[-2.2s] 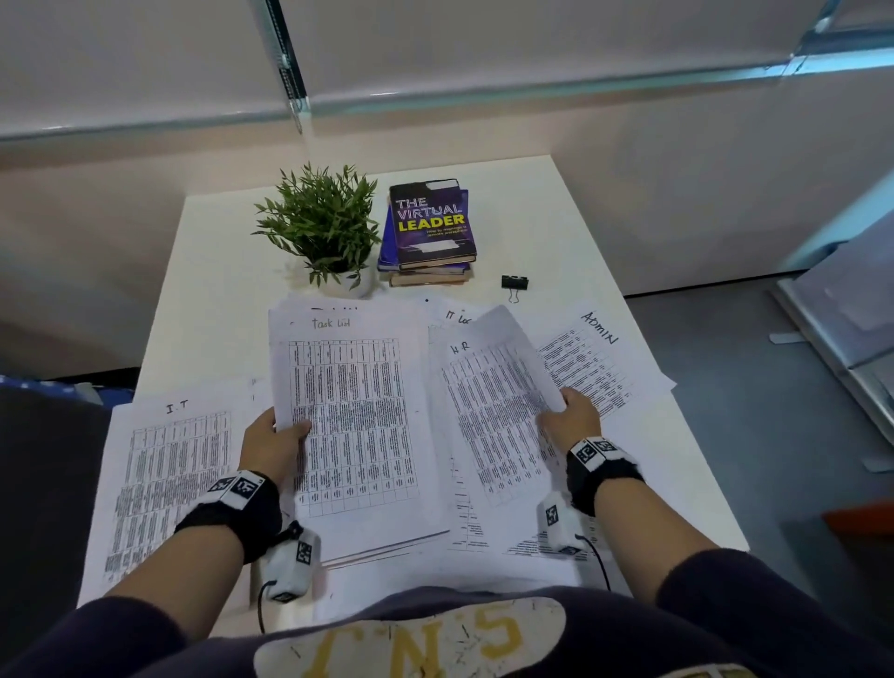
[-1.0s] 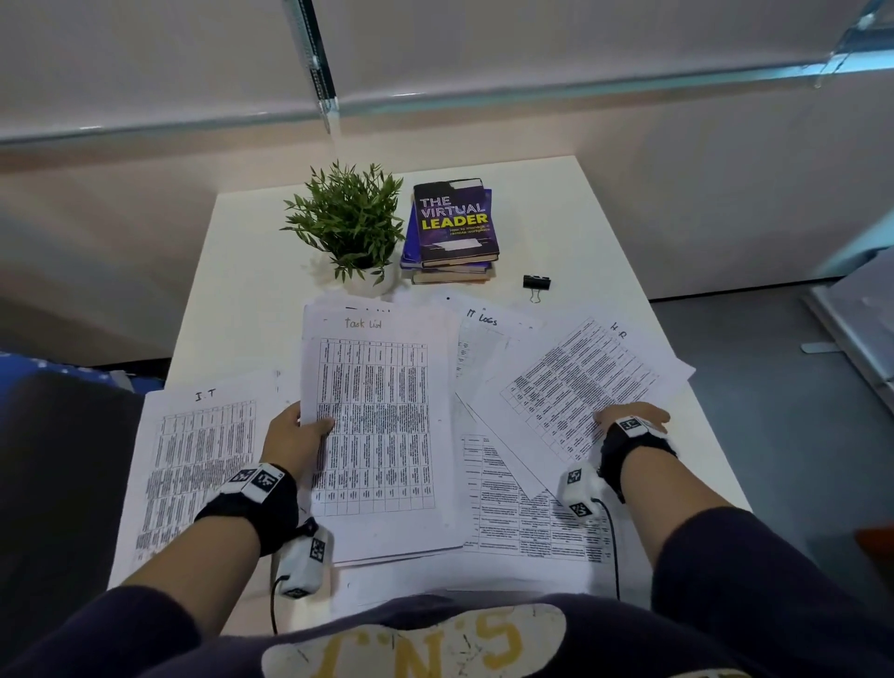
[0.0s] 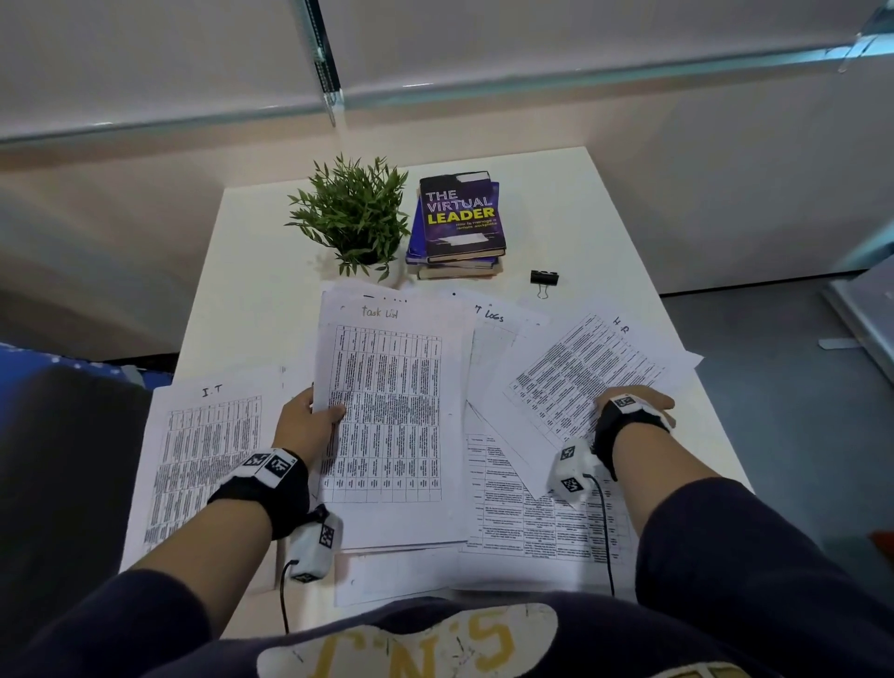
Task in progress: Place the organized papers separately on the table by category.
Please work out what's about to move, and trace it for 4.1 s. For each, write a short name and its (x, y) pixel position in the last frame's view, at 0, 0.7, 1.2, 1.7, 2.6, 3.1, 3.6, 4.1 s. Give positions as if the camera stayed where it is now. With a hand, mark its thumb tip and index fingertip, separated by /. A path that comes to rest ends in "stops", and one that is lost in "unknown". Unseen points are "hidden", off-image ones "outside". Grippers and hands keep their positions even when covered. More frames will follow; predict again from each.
thick stack of printed papers: (391, 417) (404, 406) (409, 396) (456, 394) (347, 403) (345, 397) (335, 402) (335, 408)
printed sheet labeled HR: (580, 389) (599, 338) (521, 353) hidden hidden hidden hidden hidden
printed sheet with punched holes: (538, 506) (538, 506) (538, 506) (538, 506) (530, 479) (555, 374) (520, 373) (458, 411)
left hand: (340, 405)/(337, 402) (353, 394)/(352, 386) (397, 380)/(400, 366) (410, 371)/(408, 374) (299, 401)/(296, 406) (297, 397)/(294, 394) (286, 402)/(282, 399) (287, 407)/(285, 404)
right hand: (607, 390)/(656, 387) (656, 333)/(660, 327) (578, 334)/(573, 326) (512, 367)/(532, 345) (559, 425)/(565, 418) (625, 343)/(631, 348) (588, 359)/(615, 363) (500, 397)/(530, 384)

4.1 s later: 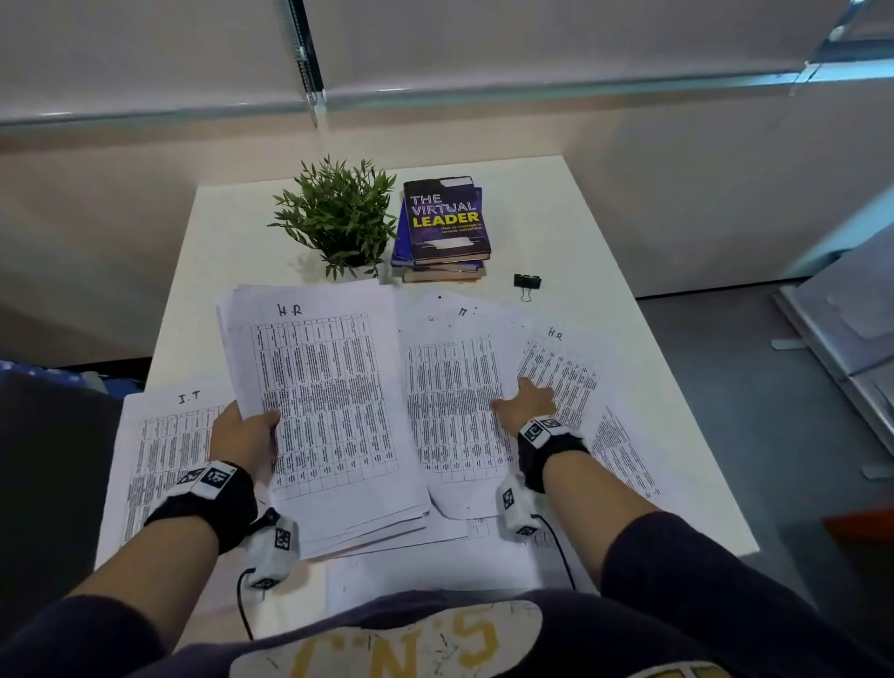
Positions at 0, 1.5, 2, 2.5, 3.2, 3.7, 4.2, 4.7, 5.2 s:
thick stack of printed papers: (324, 412) (369, 416) (422, 406) (422, 401) (318, 438) (300, 438) (296, 445) (304, 429) (299, 428)
printed sheet with punched holes: (458, 412) (554, 242) (445, 361) hidden hidden hidden hidden hidden hidden
printed sheet labeled Admin: (434, 441) (434, 441) hidden hidden (418, 437) (395, 436) (415, 391) (425, 394) (427, 413)
left hand: (274, 413)/(271, 409) (311, 409)/(307, 406) (365, 398)/(365, 381) (340, 385)/(349, 380) (263, 427)/(253, 428) (243, 429)/(232, 427) (236, 438)/(225, 434) (244, 421)/(237, 418) (239, 421)/(229, 419)
right hand: (489, 398)/(516, 385) (643, 243)/(639, 234) (525, 343)/(532, 335) (484, 385)/(503, 348) (445, 432)/(496, 392) (456, 404)/(451, 408) (449, 351)/(454, 330) (470, 356)/(471, 343) (488, 371)/(471, 342)

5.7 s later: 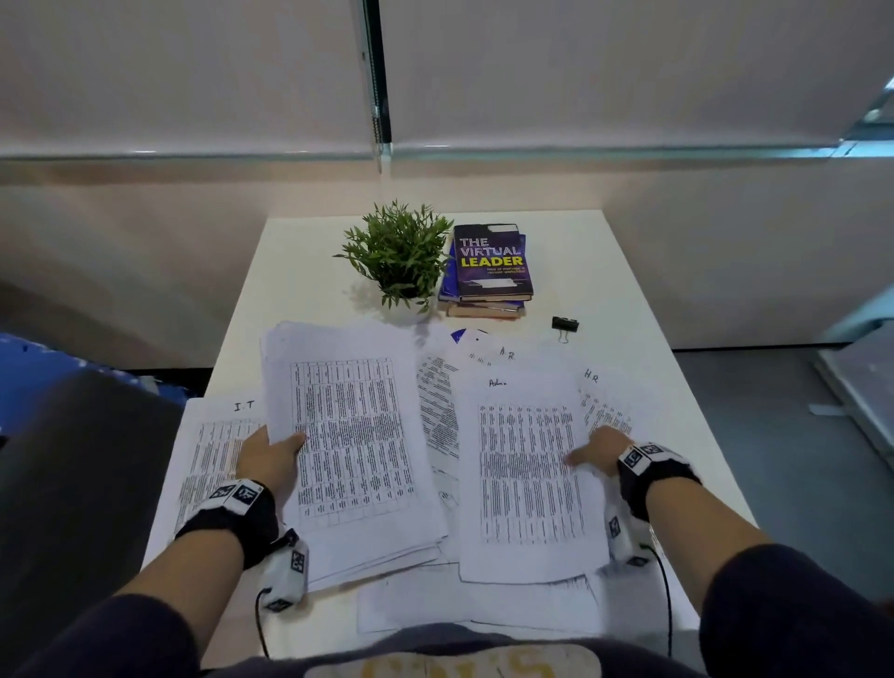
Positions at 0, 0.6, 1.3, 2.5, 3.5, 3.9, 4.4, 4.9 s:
thick stack of printed papers: (352, 447) (399, 440) (481, 405) (479, 294) (493, 410) (491, 410) (490, 422) (486, 397)
printed sheet labeled Admin: (528, 472) (552, 408) hidden hidden hidden hidden hidden hidden
left hand: (303, 433)/(295, 428) (364, 423)/(357, 412) (428, 388)/(420, 371) (408, 304)/(400, 289) (408, 377)/(401, 384) (387, 363)/(399, 384) (409, 405)/(400, 394) (437, 375)/(428, 359)
right hand: (563, 457)/(590, 453) (601, 396)/(608, 419) (535, 410)/(537, 385) (566, 383)/(555, 378) (578, 414)/(584, 376) (586, 399)/(589, 359) (568, 413)/(572, 402) (545, 376)/(569, 314)

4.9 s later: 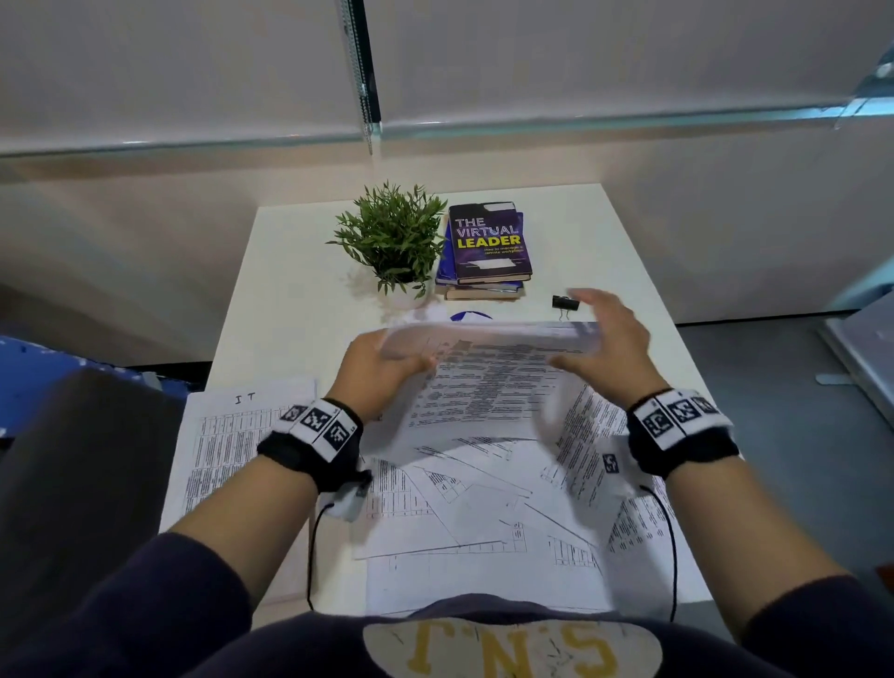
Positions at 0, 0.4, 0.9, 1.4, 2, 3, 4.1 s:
thick stack of printed papers: (486, 380) (476, 333) (452, 372) (333, 385) (231, 498) (259, 498) (244, 490)
bunch of printed sheets with Task list pages: hidden hidden hidden (452, 424) (468, 413) (465, 427) (516, 460)
left hand: (435, 361)/(426, 345) (399, 320)/(392, 308) (397, 383)/(388, 367) (275, 404)/(276, 391) (169, 516)/(173, 511) (232, 497)/(217, 475) (384, 436)/(380, 445)
right hand: (545, 357)/(568, 292) (533, 329)/(533, 324) (479, 402)/(498, 411) (440, 374)/(448, 368) (474, 393)/(508, 358) (494, 408)/(498, 386) (550, 446)/(585, 463)

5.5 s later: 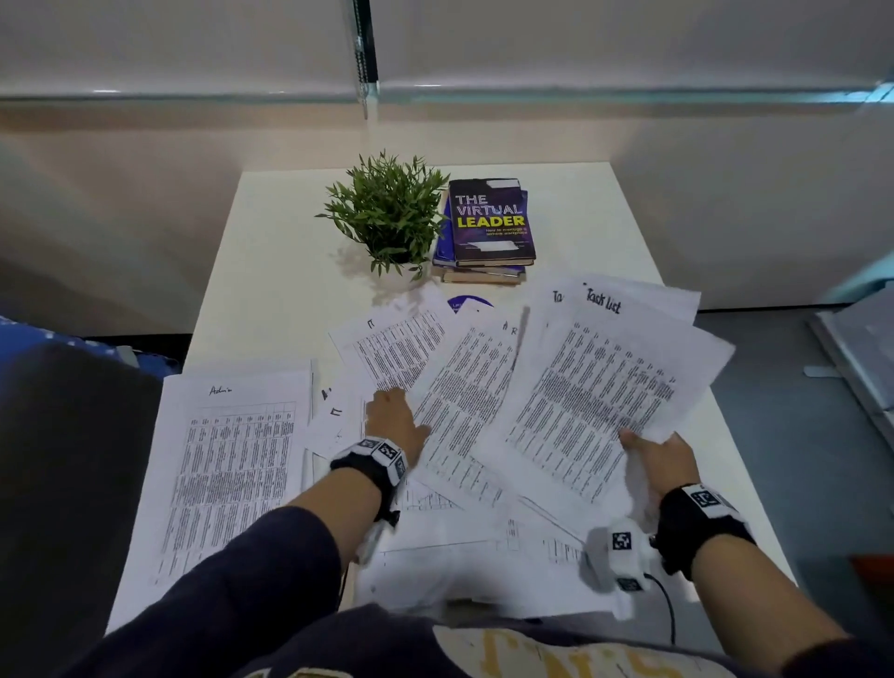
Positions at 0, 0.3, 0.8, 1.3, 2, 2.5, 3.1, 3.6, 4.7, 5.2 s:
bunch of printed sheets with Task list pages: (598, 405) (584, 418) (576, 393) (516, 410) (479, 436) (496, 446) (580, 391) (540, 421) (550, 426) (504, 410)
printed sheet labeled H.R.: (464, 398) (464, 398) (439, 423) (403, 409) hidden hidden hidden hidden hidden hidden
printed sheet labeled IT: (398, 350) (398, 350) (398, 350) (398, 350) (398, 350) (397, 373) (396, 398) (423, 444) (426, 367) (479, 373)
left hand: (428, 425)/(399, 393) (422, 413)/(410, 397) (383, 443)/(384, 433) (383, 413)/(386, 422) (410, 436)/(406, 456) (401, 421)/(349, 390) (342, 420)/(330, 420) (389, 456)/(376, 442) (364, 343)/(360, 353) (406, 366)/(406, 372)
right hand: (621, 428)/(654, 433) (615, 431)/(631, 429) (607, 410)/(651, 416) (554, 414)/(587, 416) (511, 420)/(534, 418) (532, 440)/(545, 436) (610, 415)/(647, 414) (577, 435)/(601, 440) (619, 434)/(612, 412) (558, 411)/(553, 404)

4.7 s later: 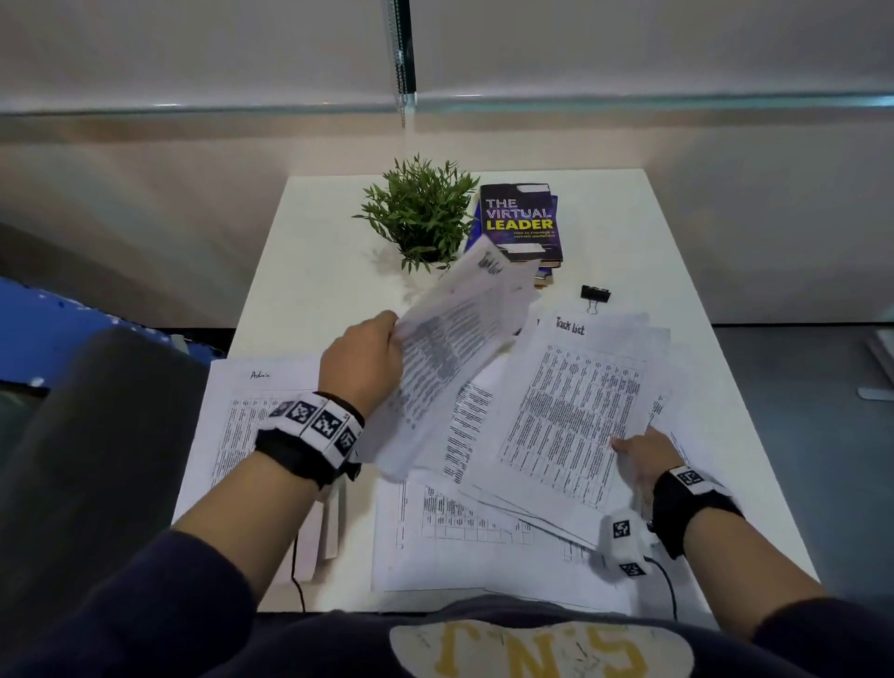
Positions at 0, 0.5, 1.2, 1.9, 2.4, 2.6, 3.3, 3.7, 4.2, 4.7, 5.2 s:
bunch of printed sheets with Task list pages: (570, 426) (522, 403) (488, 393) (449, 394) (448, 396) (444, 393) (458, 399) (461, 402) (502, 374) (488, 409) (432, 404)
printed sheet labeled IT: (447, 356) (500, 366) hidden hidden hidden hidden hidden hidden hidden hidden hidden
printed sheet labeled HR: (631, 396) (631, 396) (631, 396) (602, 421) (593, 402) (635, 412) (640, 467) (705, 368) (560, 364) hidden hidden
left hand: (391, 331)/(386, 340) (429, 357)/(429, 363) (446, 385)/(411, 372) (408, 393)/(403, 396) (407, 398)/(400, 404) (404, 394)/(396, 398) (420, 407)/(416, 407) (420, 401)/(415, 403) (456, 379)/(459, 374) (421, 357)/(418, 372) (374, 400)/(367, 385)
right hand: (640, 436)/(635, 415) (576, 407)/(571, 399) (544, 405)/(546, 384) (631, 442)/(647, 427) (633, 400)/(629, 410) (694, 405)/(696, 413) (698, 465)/(712, 456) (742, 396)/(764, 363) (591, 375)/(614, 349) (552, 390)/(577, 372) (596, 440)/(665, 436)

